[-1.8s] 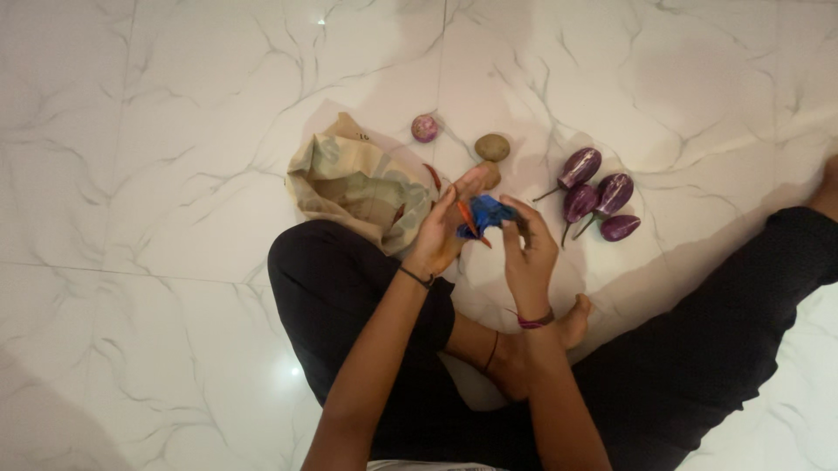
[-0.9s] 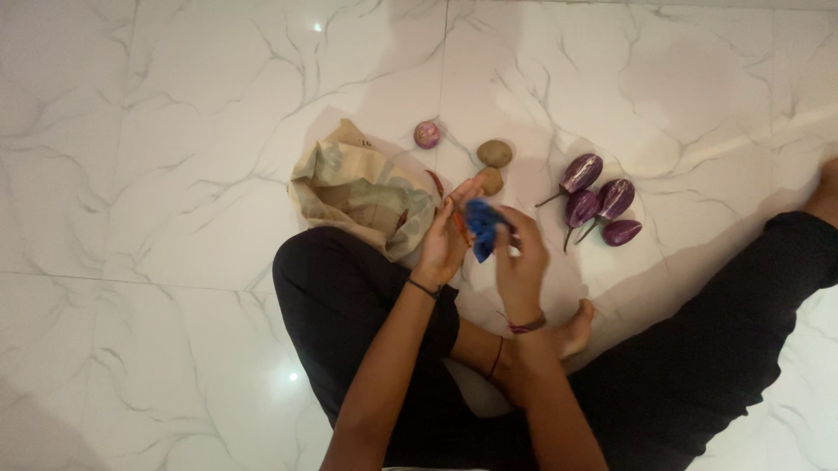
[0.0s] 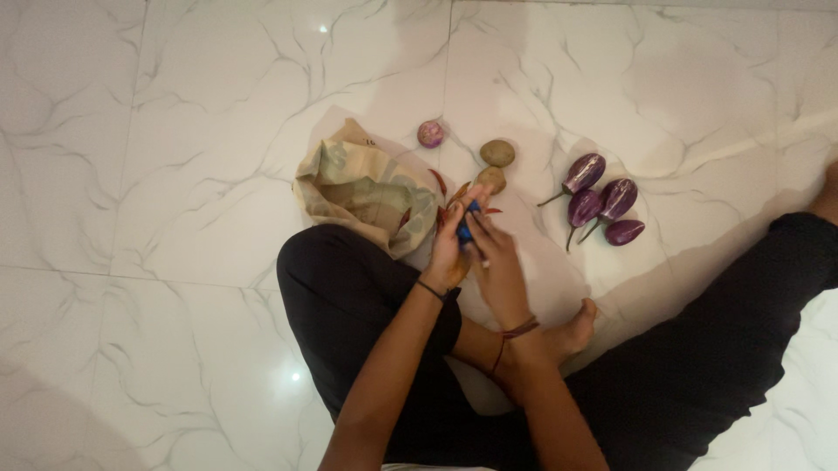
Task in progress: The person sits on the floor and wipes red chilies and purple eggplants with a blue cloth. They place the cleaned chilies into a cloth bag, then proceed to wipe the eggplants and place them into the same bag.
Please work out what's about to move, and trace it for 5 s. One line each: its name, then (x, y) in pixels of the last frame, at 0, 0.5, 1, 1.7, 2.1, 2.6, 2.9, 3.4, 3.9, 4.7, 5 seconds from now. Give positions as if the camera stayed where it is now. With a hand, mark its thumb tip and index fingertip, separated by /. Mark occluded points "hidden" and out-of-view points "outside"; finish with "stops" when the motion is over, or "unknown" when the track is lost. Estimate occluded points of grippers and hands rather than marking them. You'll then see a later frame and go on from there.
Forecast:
blue cloth: (467, 225) (485, 261) (466, 243) (516, 260) (521, 261) (515, 245) (474, 222) (495, 237) (520, 248) (503, 242) (517, 231)
left hand: (455, 202)/(475, 184) (447, 200)/(465, 182) (445, 200)/(462, 180) (394, 201)/(394, 200) (404, 211)/(404, 211) (459, 207)/(475, 205) stops
right hand: (473, 243)/(474, 214) (486, 265)/(484, 244) (465, 259)/(465, 239) (517, 265)/(521, 250) (521, 267)/(525, 251) (515, 250)/(517, 230) (477, 242)/(468, 215) (496, 235)/(502, 221) (518, 241)/(522, 229) (502, 243)/(504, 229) (515, 238)/(517, 214)

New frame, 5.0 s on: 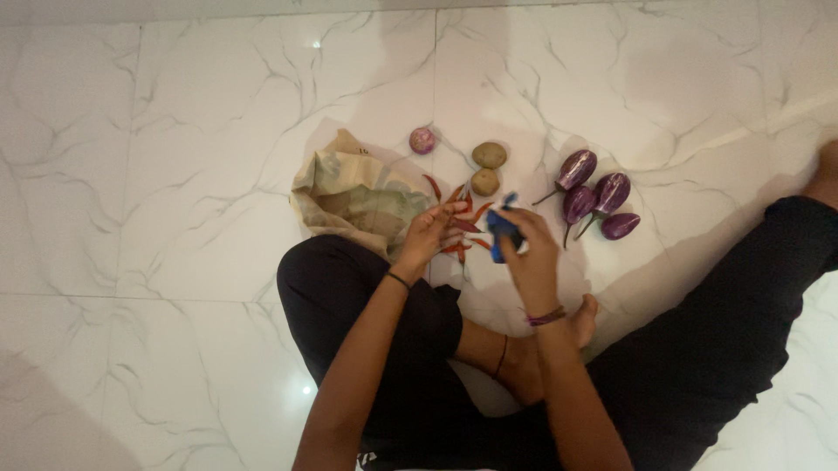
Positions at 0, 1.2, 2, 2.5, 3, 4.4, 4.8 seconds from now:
blue cloth: (503, 230) (461, 242) (463, 224) (475, 231) (459, 222) (524, 256) (523, 257)
dark red chili: (465, 225) hidden hidden (451, 226) (441, 220) hidden hidden
left hand: (446, 206)/(462, 206) (449, 216)/(449, 196) (437, 207)/(466, 199) (445, 213)/(469, 207) (430, 208)/(455, 205) (411, 206)/(389, 205) (406, 212)/(385, 208)
right hand: (501, 237)/(501, 213) (459, 232)/(458, 214) (470, 239)/(469, 209) (485, 250)/(476, 223) (469, 250)/(454, 219) (535, 271)/(523, 243) (534, 272)/(524, 246)

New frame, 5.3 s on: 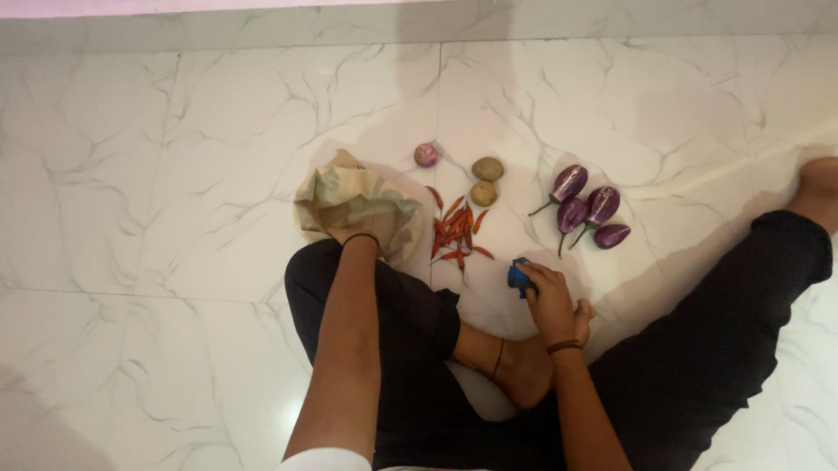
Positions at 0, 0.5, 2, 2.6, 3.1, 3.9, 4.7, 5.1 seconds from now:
blue cloth: (520, 276) (521, 278) (480, 258) (455, 250) (449, 222) (467, 224) (478, 223) (447, 241)
bright red chili: hidden hidden (455, 233) hidden hidden (450, 242) (443, 237) (435, 230)
left hand: (398, 229)/(381, 222) (378, 240)/(362, 229) (439, 219)/(445, 223) (440, 222)/(446, 223) (434, 222)/(442, 222) (434, 221)/(441, 218) (429, 218)/(436, 217) (425, 218)/(431, 217)
right hand: (530, 292)/(520, 265) (531, 294)/(521, 267) (493, 268)/(480, 240) (466, 260)/(461, 243) (457, 245)/(456, 217) (473, 233)/(473, 214) (480, 236)/(480, 218) (454, 266)/(443, 251)

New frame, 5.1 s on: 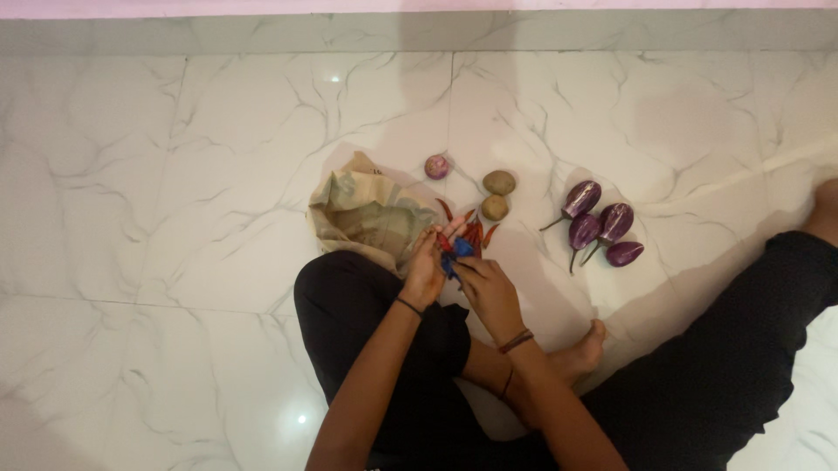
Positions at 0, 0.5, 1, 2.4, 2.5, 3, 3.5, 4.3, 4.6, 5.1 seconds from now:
blue cloth: (457, 256) (465, 231) (480, 268) (514, 282) (486, 272) (462, 276) (459, 259) (465, 287) (490, 308) (501, 326)
left hand: (434, 231)/(440, 230) (439, 236)/(446, 231) (429, 229)/(437, 229) (430, 226)/(437, 224) (433, 227)/(440, 225) (440, 229)/(447, 228) (438, 232)/(445, 229) (439, 229)/(447, 225) (442, 226)/(452, 213) (326, 213)/(294, 204)
right hand: (463, 282)/(454, 267) (467, 259)/(463, 234) (485, 288)/(475, 268) (517, 299)/(512, 275) (491, 293)/(485, 267) (470, 282)/(466, 265) (464, 283)/(455, 260) (473, 298)/(464, 278) (494, 310)/(485, 293) (480, 293)/(497, 243)

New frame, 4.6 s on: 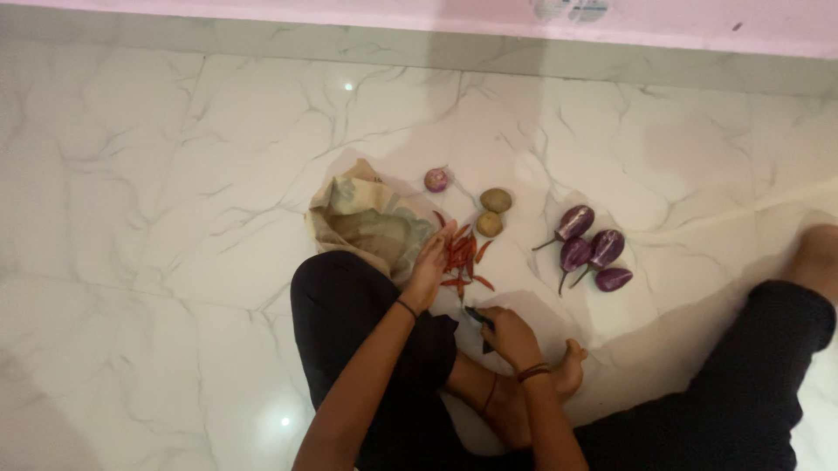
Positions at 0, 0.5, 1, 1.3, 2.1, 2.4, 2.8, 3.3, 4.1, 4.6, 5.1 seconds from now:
beige cloth bag: (367, 224) (374, 227) (385, 210) (386, 207) (381, 209) (382, 209) (392, 200) stops
bunch of red chilies: (461, 256) (461, 256) (458, 270) (458, 277) (397, 226) stops
small handful of red chilies: hidden hidden hidden hidden (433, 269) (433, 269) (452, 275) (476, 281) (454, 244) (412, 232) hidden
slender red chili: hidden hidden hidden hidden hidden hidden hidden hidden (467, 303) (467, 303) (454, 285)
left hand: (440, 239)/(451, 227) (326, 214)/(295, 202) (328, 212)/(307, 194) (363, 224)/(321, 209) (355, 227)/(347, 235) (348, 224)/(343, 227) (342, 217)/(341, 222) (341, 217)/(340, 227) (352, 221)/(347, 228) stops
right hand: (483, 327)/(476, 310) (472, 309)/(492, 261) (445, 291)/(455, 258) (452, 285)/(455, 274) (388, 198)/(393, 188) (454, 259)/(460, 239) (405, 283)/(438, 247) (465, 304)/(470, 282) (452, 226)/(452, 225) (460, 305)/(458, 275) (467, 294)/(473, 288)

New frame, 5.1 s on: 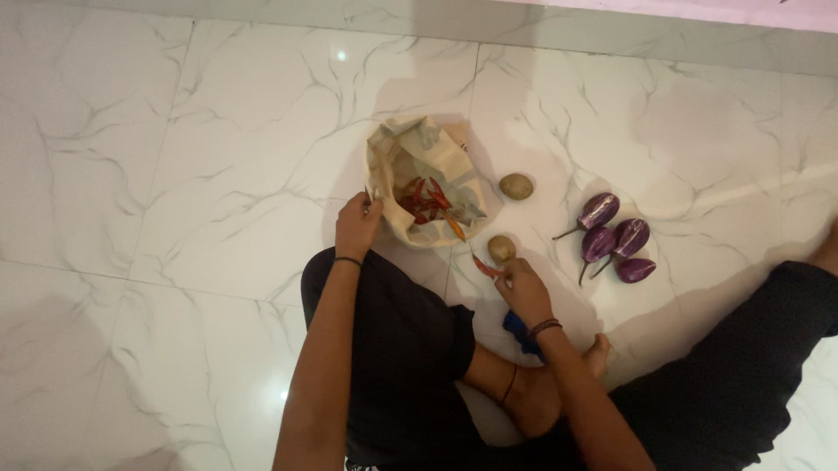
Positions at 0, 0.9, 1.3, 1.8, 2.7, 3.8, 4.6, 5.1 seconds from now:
small round potato: (501, 247) (501, 247) (501, 247) hidden hidden (503, 247) (431, 236) hidden
larger oval potato: (516, 186) (516, 186) (516, 186) (516, 186) (516, 186) (516, 186) (516, 186) (525, 200)
slender red chili: (487, 270) (480, 265) (479, 278) (453, 242) hidden hidden hidden hidden
right hand: (498, 278)/(504, 271) (490, 276)/(490, 269) (483, 282)/(486, 275) (452, 246)/(453, 236) (448, 258)/(454, 240) (499, 267)/(504, 235) (487, 209)/(497, 188) (510, 218)/(527, 190)

